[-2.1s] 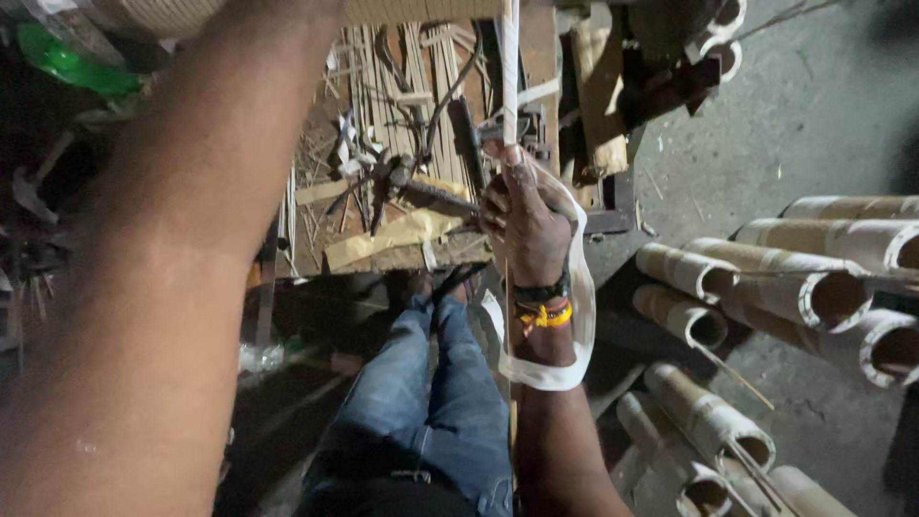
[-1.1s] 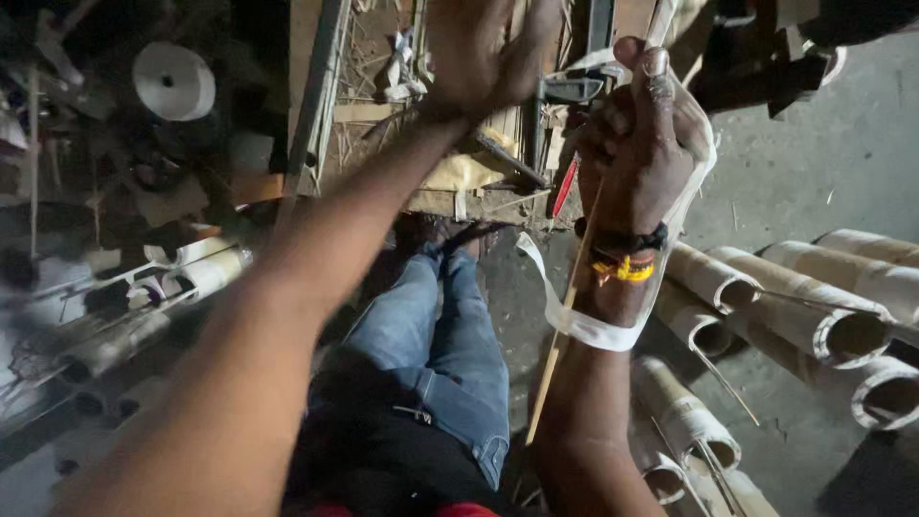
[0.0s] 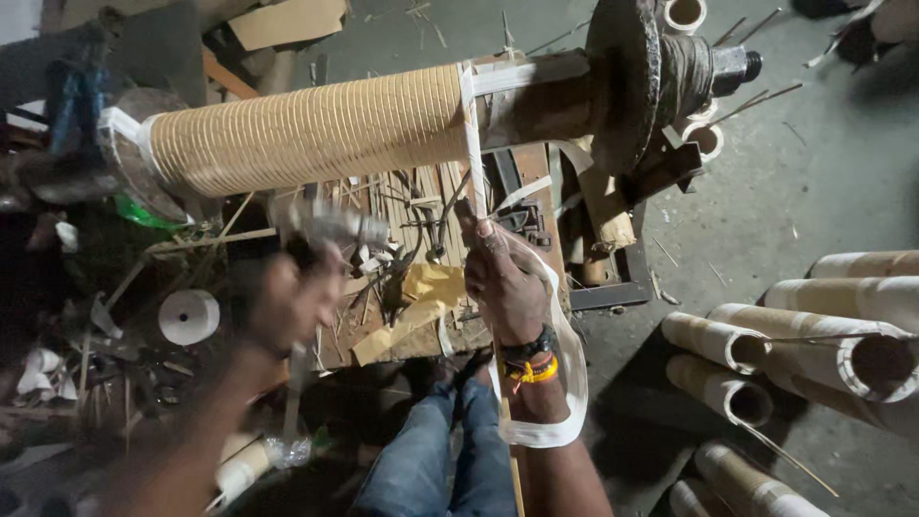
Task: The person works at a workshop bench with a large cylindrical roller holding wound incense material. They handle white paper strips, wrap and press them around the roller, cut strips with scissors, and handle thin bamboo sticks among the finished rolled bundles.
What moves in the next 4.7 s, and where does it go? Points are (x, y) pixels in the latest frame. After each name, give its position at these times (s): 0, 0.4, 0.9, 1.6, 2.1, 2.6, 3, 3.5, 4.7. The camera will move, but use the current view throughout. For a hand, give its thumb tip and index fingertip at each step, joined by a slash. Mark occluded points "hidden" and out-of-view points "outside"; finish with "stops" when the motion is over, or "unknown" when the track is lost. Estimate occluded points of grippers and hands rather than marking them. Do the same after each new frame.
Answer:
dark-handled hammer: (330, 233) (382, 143) (457, 12) (456, 13) (455, 15) (461, 11) outside outside (365, 214)
large roller with tan winding: (316, 132) (316, 132) (356, 129) (363, 139) (264, 147) (268, 127) (253, 136) (262, 135) (314, 120)
white tape strip: (574, 366) (574, 369) (568, 367) (579, 350) (585, 320) (591, 278) (596, 265) (603, 251) (634, 231)
long tan winding strand: (505, 409) (505, 405) (502, 397) (507, 389) (518, 364) (523, 349) (528, 343) (532, 339) (558, 347)
left hand: (337, 248)/(345, 258) (430, 9)/(405, 43) outside/(445, 21) (456, 21)/(439, 21) (457, 15)/(458, 12) (456, 25)/(436, 54) (461, 6)/(466, 10) outside (377, 220)/(392, 198)
right hand: (490, 228)/(466, 223) (488, 223)/(462, 221) (483, 222)/(460, 222) (488, 207)/(468, 205) (498, 176)/(478, 184) (497, 135)/(480, 147) (502, 118)/(485, 138) (501, 97)/(490, 135) (507, 92)/(513, 102)

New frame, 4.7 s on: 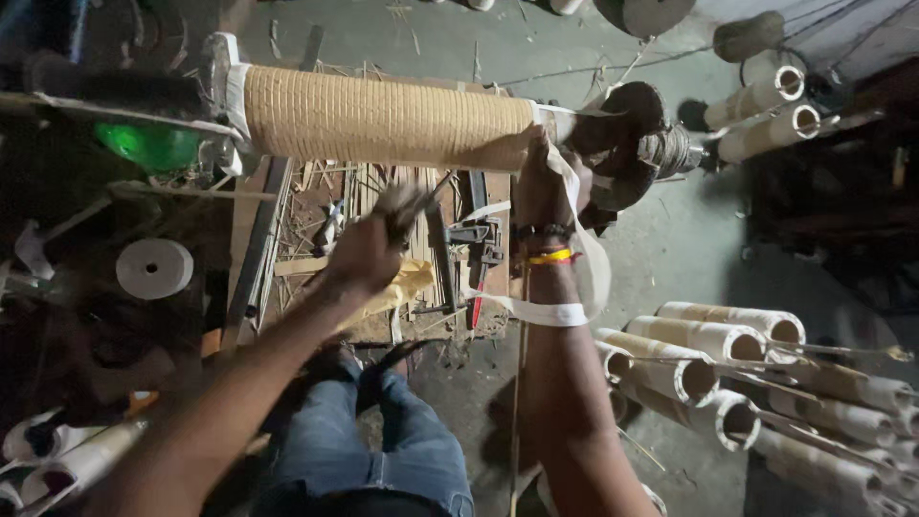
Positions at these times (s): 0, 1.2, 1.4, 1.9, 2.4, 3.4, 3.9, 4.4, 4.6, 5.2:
dark-handled hammer: (402, 208) hidden hidden (334, 265) stops
white tape strip: (595, 266) (502, 176) (440, 212) (515, 134) stops
long tan winding strand: (520, 345) (554, 264) stops
thin flat tan strip: hidden hidden hidden hidden hidden outside (39, 353) (247, 363) (258, 351) (276, 265)
left hand: (402, 214)/(410, 197) (473, 209)/(465, 219) (420, 233)/(421, 225) (186, 402)/(174, 396) outside outside (125, 487)/(133, 469) (255, 508)/(253, 495) (263, 505)/(262, 490) (145, 428)/(157, 404)
right hand: (533, 141)/(532, 149) (420, 289)/(421, 285) (483, 315)/(485, 317) (395, 308)/(414, 308) (266, 332)/(281, 328) (204, 365)/(213, 352) (162, 448)/(141, 412) (261, 451)/(251, 425) (268, 450)/(255, 424) (266, 335)/(264, 320)

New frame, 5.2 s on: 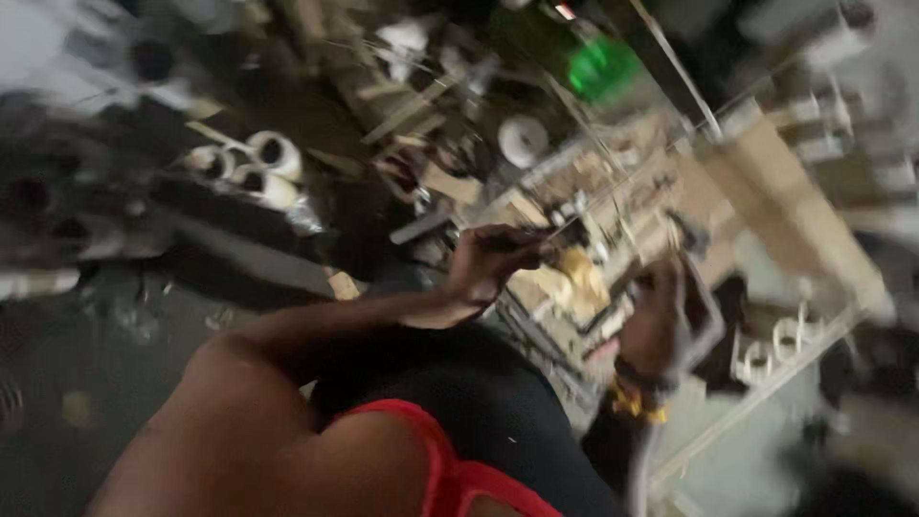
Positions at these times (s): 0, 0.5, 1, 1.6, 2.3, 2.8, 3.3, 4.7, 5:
thin flat tan strip: (717, 238) (731, 213) (658, 170) (566, 287) (707, 232) (733, 319) (732, 343) (805, 296) (785, 285)
thin flat tan strip: (589, 213) outside hidden hidden hidden hidden hidden hidden hidden
left hand: (525, 239)/(530, 232) outside/(318, 0) (593, 186)/(602, 169) (577, 281)/(583, 275) (580, 289)/(596, 277) (556, 311)/(573, 317) (558, 323)/(579, 331) (725, 289)/(737, 286) (710, 287)/(723, 284)
right hand: (671, 263)/(666, 254) (649, 260)/(650, 254) (563, 276)/(567, 265) (530, 352)/(525, 341) (679, 343)/(701, 316) (778, 337)/(783, 319) (796, 364)/(806, 349) (840, 302)/(887, 298) (833, 287)/(877, 279)

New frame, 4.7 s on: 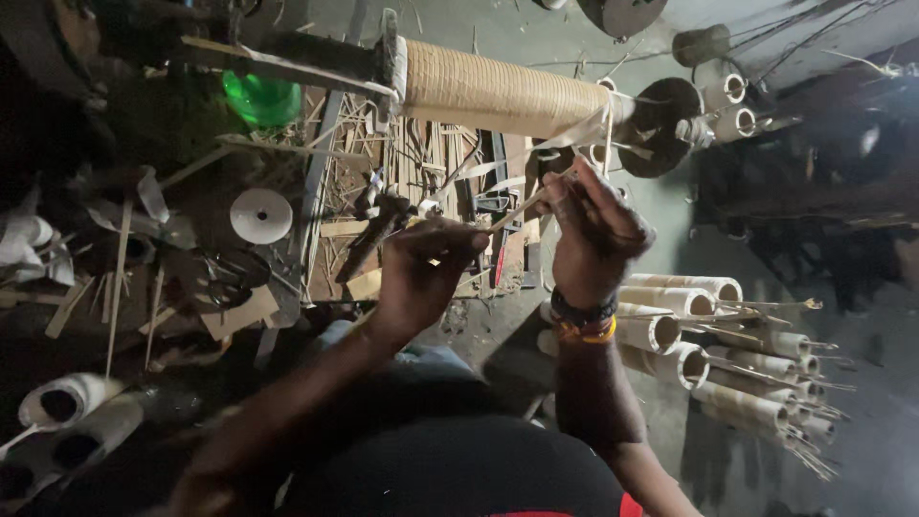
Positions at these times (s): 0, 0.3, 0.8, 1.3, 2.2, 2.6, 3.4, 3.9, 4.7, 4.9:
thin flat tan strip: (531, 204) (518, 192) (521, 170) (515, 158) (524, 163) (527, 157) (548, 84) (590, 121) (581, 49) (517, 83)
left hand: (480, 244)/(484, 237) (478, 230)/(483, 222) (512, 194)/(522, 187) (501, 197)/(513, 187) (496, 187)/(510, 197) (498, 162)/(512, 171) (534, 83)/(535, 94) (552, 93)/(557, 96) (514, 130)/(513, 129) (473, 124)/(470, 127)
right hand: (555, 188)/(577, 160) (544, 173)/(563, 144) (535, 125)/(541, 118) (526, 134)/(526, 118) (534, 142)/(532, 127) (537, 145)/(533, 130) (545, 154)/(548, 146) (550, 165)/(567, 155) (566, 181)/(576, 159) unknown

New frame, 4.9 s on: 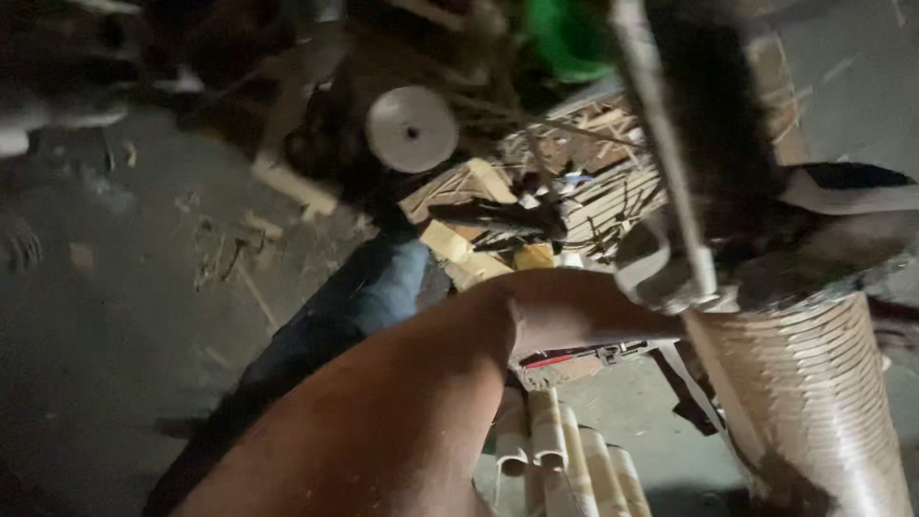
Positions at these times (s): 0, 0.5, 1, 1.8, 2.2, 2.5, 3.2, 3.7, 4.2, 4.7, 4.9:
large black-handled scissors: (309, 137) (309, 137) (328, 44) (99, 504) outside outside outside (254, 507) (279, 405) (322, 163) (372, 91)
thin flat tan strip: (868, 482) (472, 274) (58, 57) outside (120, 441) (88, 512) (161, 487) (144, 475) (177, 390) (100, 160) (149, 40)
left hand: (730, 350)/(722, 342) (408, 241)/(401, 231) (90, 104)/(7, 61) (2, 183)/outside (147, 452)/(93, 431) outside outside/(192, 508) (210, 515)/(186, 498) (225, 424)/(217, 408) (247, 113)/(239, 87) (162, 71)/(144, 35)

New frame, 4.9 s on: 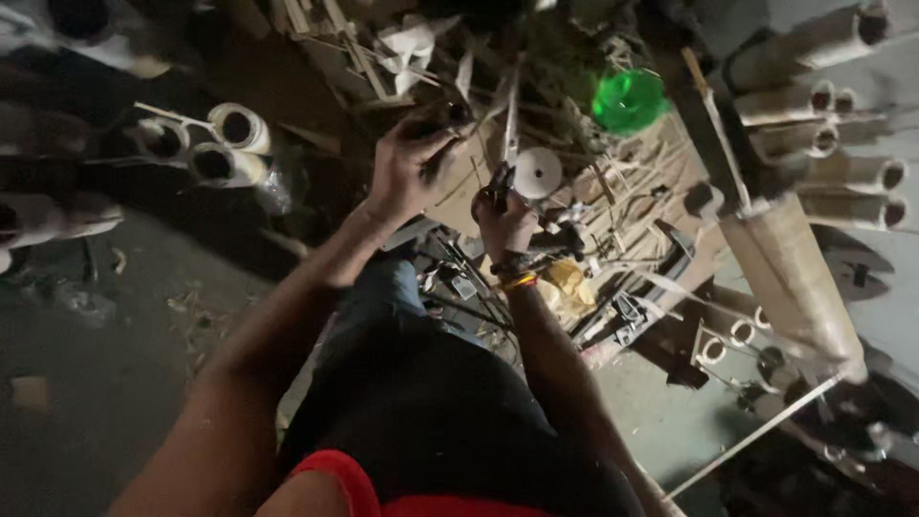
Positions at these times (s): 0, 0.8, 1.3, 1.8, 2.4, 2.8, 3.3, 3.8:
thin flat tan strip: (459, 132) (480, 36) (459, 56) (396, 49) (470, 44) (569, 160) (664, 351) (693, 435)
left hand: (457, 148)/(460, 130) (507, 128)/(491, 73) (455, 86)/(463, 87) (408, 91)/(411, 84) (429, 119)/(430, 119) (503, 201)/(503, 201) (570, 353)/(570, 345) (575, 427)/(579, 415)
right hand: (482, 193)/(494, 197) (551, 173)/(553, 152) (496, 201)/(491, 200) (575, 143)/(591, 125) (632, 110)/(644, 109) (660, 187)/(666, 182) (752, 376)/(761, 363) (734, 459)/(776, 464)

